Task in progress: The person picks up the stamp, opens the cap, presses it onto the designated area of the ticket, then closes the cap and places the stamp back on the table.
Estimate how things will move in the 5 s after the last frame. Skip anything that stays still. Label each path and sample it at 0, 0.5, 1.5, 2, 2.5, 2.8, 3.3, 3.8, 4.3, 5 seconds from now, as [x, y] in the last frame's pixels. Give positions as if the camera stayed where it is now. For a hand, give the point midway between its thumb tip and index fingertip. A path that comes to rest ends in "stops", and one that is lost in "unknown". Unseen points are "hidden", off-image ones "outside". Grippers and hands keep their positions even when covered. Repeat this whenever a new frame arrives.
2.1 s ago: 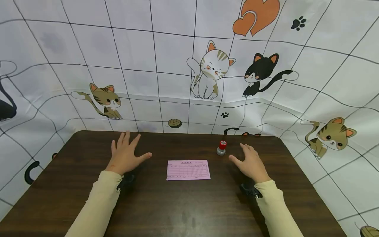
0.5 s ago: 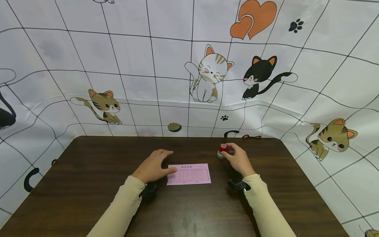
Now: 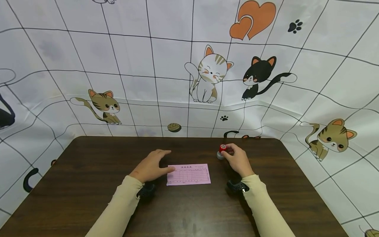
red and grey stamp: [222, 149] [223, 150] [225, 150] [225, 150] [225, 149] [225, 150] [226, 153] [224, 154] [221, 152] [214, 152]
round grey stamp cap: [220, 156] [221, 156] [222, 155] [220, 155] [220, 154] [219, 154] [221, 160] [218, 155] [213, 152] [206, 152]
right hand: [220, 150] [221, 150] [223, 149] [223, 149] [224, 148] [223, 150] [223, 151] [223, 153] [221, 152] [213, 153]

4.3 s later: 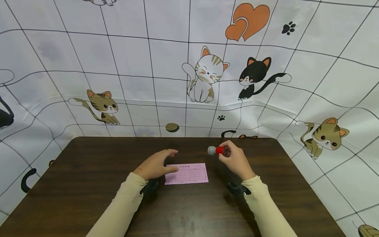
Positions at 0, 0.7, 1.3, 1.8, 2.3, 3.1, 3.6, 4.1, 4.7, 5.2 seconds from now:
red and grey stamp: [218, 151] [212, 151] [206, 153] [204, 154] [200, 157] [195, 162] stops
round grey stamp cap: [211, 151] [203, 151] [198, 153] [195, 154] [190, 157] [185, 162] stops
right hand: [218, 151] [211, 152] [206, 155] [203, 156] [198, 159] [193, 163] stops

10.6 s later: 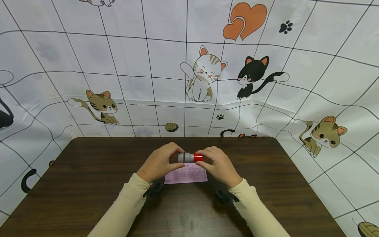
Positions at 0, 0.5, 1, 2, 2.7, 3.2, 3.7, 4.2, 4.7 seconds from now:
red and grey stamp: [195, 157] [196, 156] [199, 154] [201, 150] [204, 148] [207, 146] [206, 148] [209, 149] [209, 149]
round grey stamp cap: [181, 157] [180, 156] [177, 154] [174, 152] [171, 150] [169, 149] [167, 149] [161, 152] [158, 156]
left hand: [182, 160] [182, 153] [179, 155] [175, 152] [171, 150] [170, 149] [167, 148] [160, 152] [158, 157]
right hand: [194, 159] [196, 157] [198, 155] [200, 151] [203, 148] [206, 147] [206, 148] stops

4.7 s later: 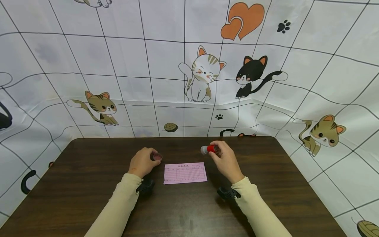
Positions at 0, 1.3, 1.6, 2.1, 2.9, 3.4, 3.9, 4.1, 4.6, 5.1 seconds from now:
pink paper ticket: [185, 173] [185, 173] [185, 173] [185, 173] [185, 173] [188, 171] [192, 169] stops
left hand: [157, 157] [154, 156] [154, 156] [160, 154] [175, 173] [177, 172] [180, 170] stops

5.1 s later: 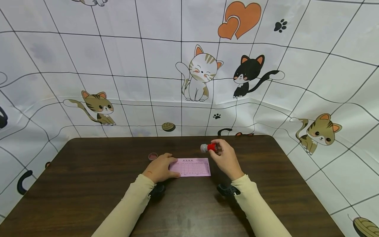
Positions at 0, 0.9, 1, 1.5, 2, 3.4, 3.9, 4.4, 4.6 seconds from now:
red and grey stamp: [208, 147] [212, 147] [213, 146] [215, 147] [213, 146] [204, 156] [203, 160] stops
right hand: [208, 147] [210, 146] [211, 145] [213, 145] [211, 143] [201, 154] [199, 158] stops

